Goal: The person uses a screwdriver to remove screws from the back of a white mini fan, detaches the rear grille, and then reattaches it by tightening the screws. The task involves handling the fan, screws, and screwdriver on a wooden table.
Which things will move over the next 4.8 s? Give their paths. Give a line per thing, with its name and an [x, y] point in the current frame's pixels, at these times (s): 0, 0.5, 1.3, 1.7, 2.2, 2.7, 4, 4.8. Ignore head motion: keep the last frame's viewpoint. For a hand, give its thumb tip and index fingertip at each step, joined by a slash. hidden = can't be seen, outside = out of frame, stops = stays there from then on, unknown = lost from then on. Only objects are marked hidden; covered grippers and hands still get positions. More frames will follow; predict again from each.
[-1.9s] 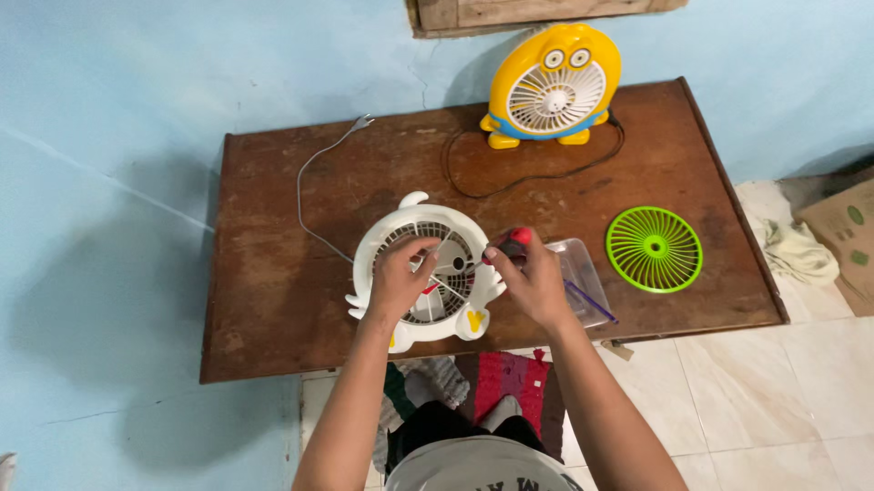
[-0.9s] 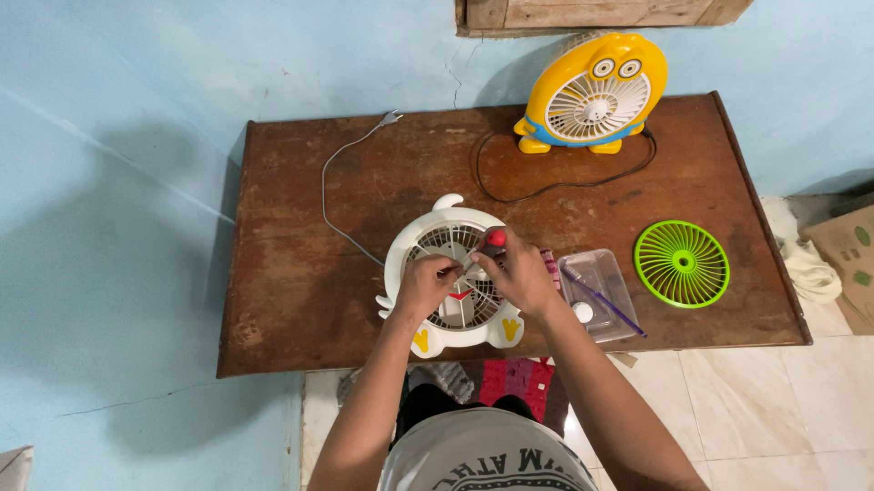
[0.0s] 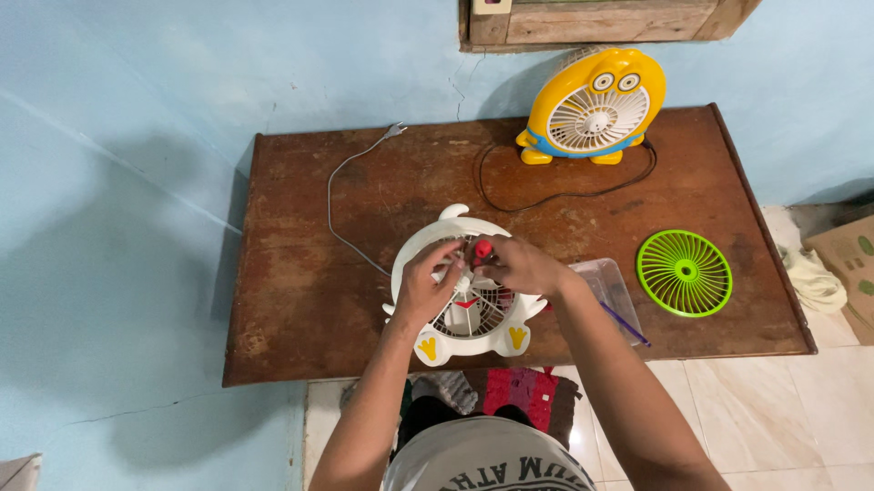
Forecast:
left hand: [462, 264]/[462, 241] [495, 256]/[490, 244] [495, 266]/[492, 250] [496, 269]/[479, 257] [491, 272]/[492, 255] [496, 269]/[499, 249] [497, 260]/[503, 236] [501, 262]/[491, 240]

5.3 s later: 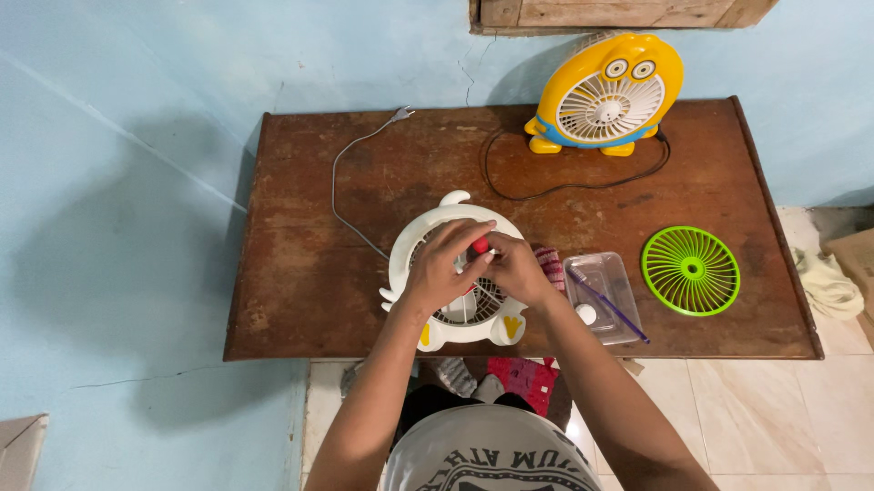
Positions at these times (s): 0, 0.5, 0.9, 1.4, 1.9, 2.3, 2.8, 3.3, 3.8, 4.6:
red and black screwdriver: [479, 248] [471, 247] [472, 249] [481, 246] [477, 246] [472, 245] [437, 239] [441, 242] [439, 244] [446, 265]
small white plastic fan part: hidden hidden hidden hidden hidden hidden [459, 272] [457, 272] [456, 273] [482, 256]
left hand: [487, 260]/[488, 227] [481, 257]/[479, 229] [490, 258]/[483, 230] [484, 258]/[489, 226] [486, 259]/[488, 224] [480, 258]/[481, 223] [452, 245]/[436, 219] [456, 250]/[442, 222] [454, 253]/[439, 224] [477, 263]/[471, 251]
right hand: [478, 267]/[477, 249] [476, 267]/[469, 248] [478, 270]/[473, 249] [475, 268]/[469, 248] [475, 271]/[473, 253] [475, 272]/[466, 249] [470, 277]/[471, 266] [470, 278]/[469, 263] [467, 275]/[470, 268] [489, 265]/[489, 263]

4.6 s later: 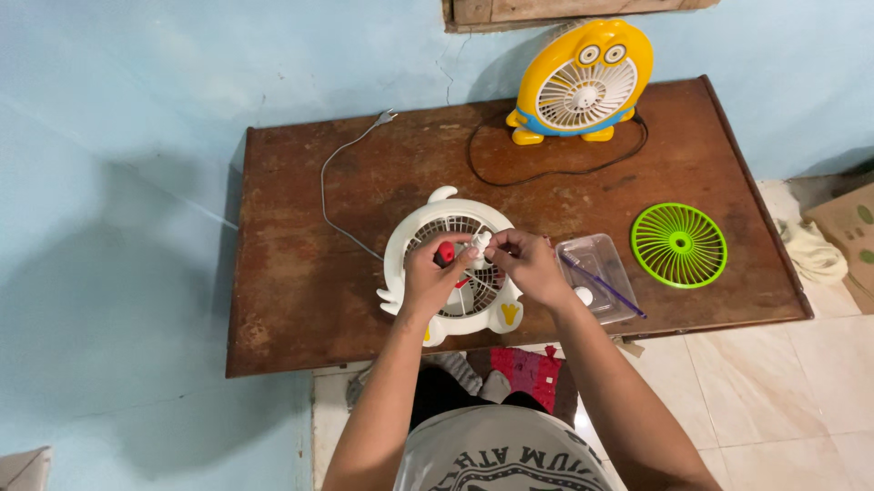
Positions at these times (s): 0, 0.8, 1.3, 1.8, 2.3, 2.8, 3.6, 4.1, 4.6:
red and black screwdriver: [447, 256] [471, 245] [553, 252] [611, 254] [606, 253] [596, 249] [596, 259] [587, 263] [564, 256]
small white plastic fan part: [481, 244] [504, 244] [579, 252] [628, 254] [622, 252] [612, 246] [610, 272] hidden hidden
left hand: [476, 251]/[469, 240] [503, 246]/[503, 239] [586, 257]/[583, 254] [648, 259]/[639, 257] [643, 256]/[631, 254] [633, 247]/[623, 247] [628, 258]/[619, 259] [601, 250]/[601, 241] [540, 267]/[536, 253]
right hand: [488, 253]/[488, 251] [508, 254]/[507, 255] [588, 263]/[583, 271] [642, 264]/[635, 266] [640, 261]/[630, 262] [633, 264]/[625, 257] [624, 276]/[622, 268] [600, 287]/[593, 276] [557, 271]/[552, 260]

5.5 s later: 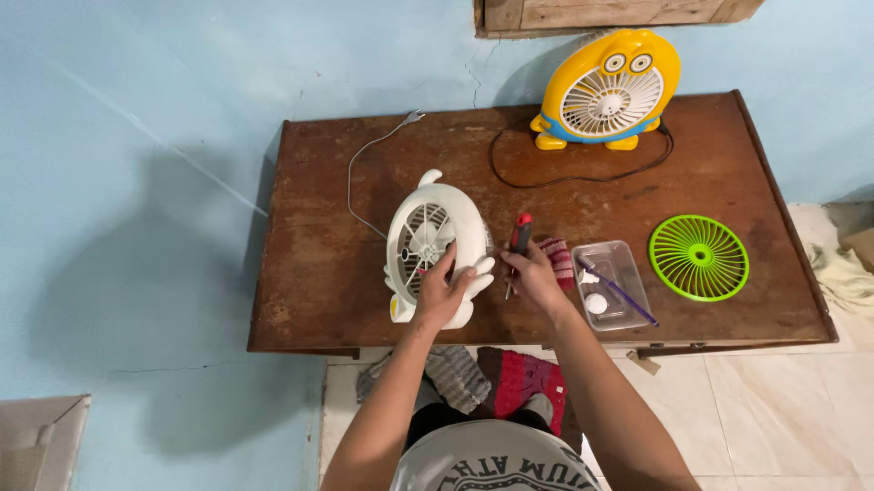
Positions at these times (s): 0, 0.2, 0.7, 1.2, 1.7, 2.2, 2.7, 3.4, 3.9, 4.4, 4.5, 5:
white duck-shaped mini fan: [436, 250] [430, 238] [414, 223] [397, 242] [389, 249] [408, 248] [449, 242] [449, 243] [442, 244] [440, 245] [441, 243] [448, 250]
red and black screwdriver: [520, 240] [502, 233] [445, 257] [426, 282] [401, 293] [507, 231] [534, 230] [533, 257] [506, 265] [497, 272] [492, 271] [466, 301]
left hand: [474, 269]/[459, 237] [460, 277]/[454, 244] [413, 285]/[414, 256] [386, 293]/[382, 286] [386, 260]/[367, 223] [395, 263]/[386, 212] [420, 248]/[434, 206] [446, 224]/[446, 208] [424, 223]/[422, 210] [430, 227]/[422, 208] [432, 224]/[424, 205] [437, 228]/[435, 211]
right hand: [504, 250]/[503, 245] [481, 245]/[485, 244] [417, 270]/[440, 255] [403, 291]/[414, 294] [384, 311]/[396, 294] [482, 235]/[488, 237] [529, 229]/[530, 219] [536, 263]/[543, 249] [506, 269]/[512, 258] [493, 278]/[501, 265] [492, 277]/[493, 261] [464, 275]/[460, 274]

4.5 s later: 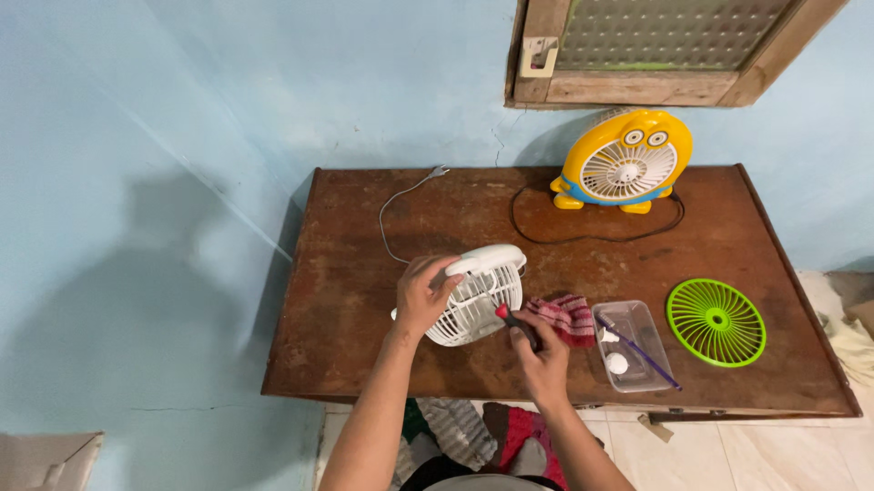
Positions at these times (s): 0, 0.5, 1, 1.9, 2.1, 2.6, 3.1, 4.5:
white duck-shaped mini fan: [468, 293] [476, 302] stops
red and black screwdriver: [516, 323] [493, 352] [484, 355] [480, 362] [473, 367] [478, 359] [490, 352] [481, 362]
left hand: [463, 275]/[456, 256] [467, 279]/[466, 262] [467, 280]/[468, 264] [463, 286]/[465, 268] [463, 287]/[465, 271] [482, 368]/[479, 378] [487, 355]/[490, 348] [476, 348]/[481, 332]
right hand: [516, 330]/[517, 314] [492, 326]/[487, 325] [487, 319]/[467, 319] [476, 310]/[464, 316] [468, 308]/[458, 317] [474, 302]/[463, 311] [499, 352]/[495, 346] [486, 373]/[499, 366]

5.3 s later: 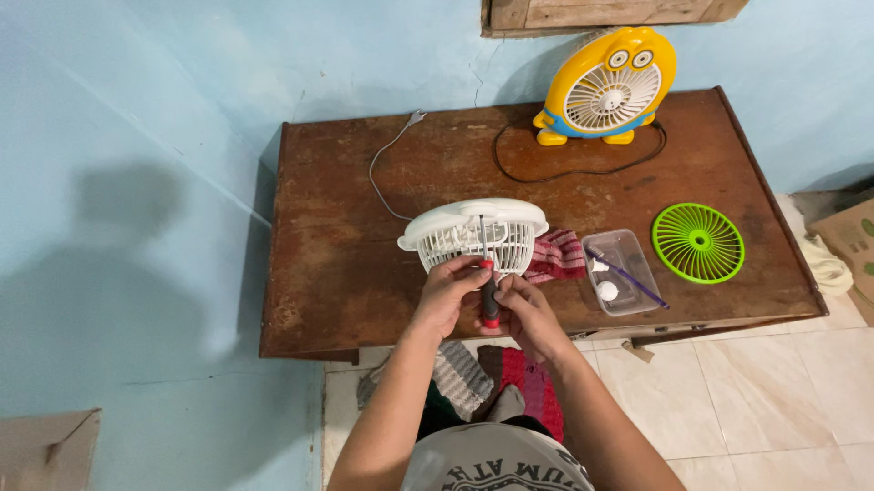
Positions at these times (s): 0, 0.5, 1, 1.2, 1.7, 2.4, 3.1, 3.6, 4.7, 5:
right hand: [503, 299]/[505, 300] [502, 300]/[507, 303] [495, 310]/[503, 309] [478, 312]/[502, 309] [483, 310]/[506, 306] [479, 311]/[504, 302] [494, 308]/[503, 302] [494, 308]/[504, 302] [480, 305]/[505, 296] [493, 303]/[502, 301]

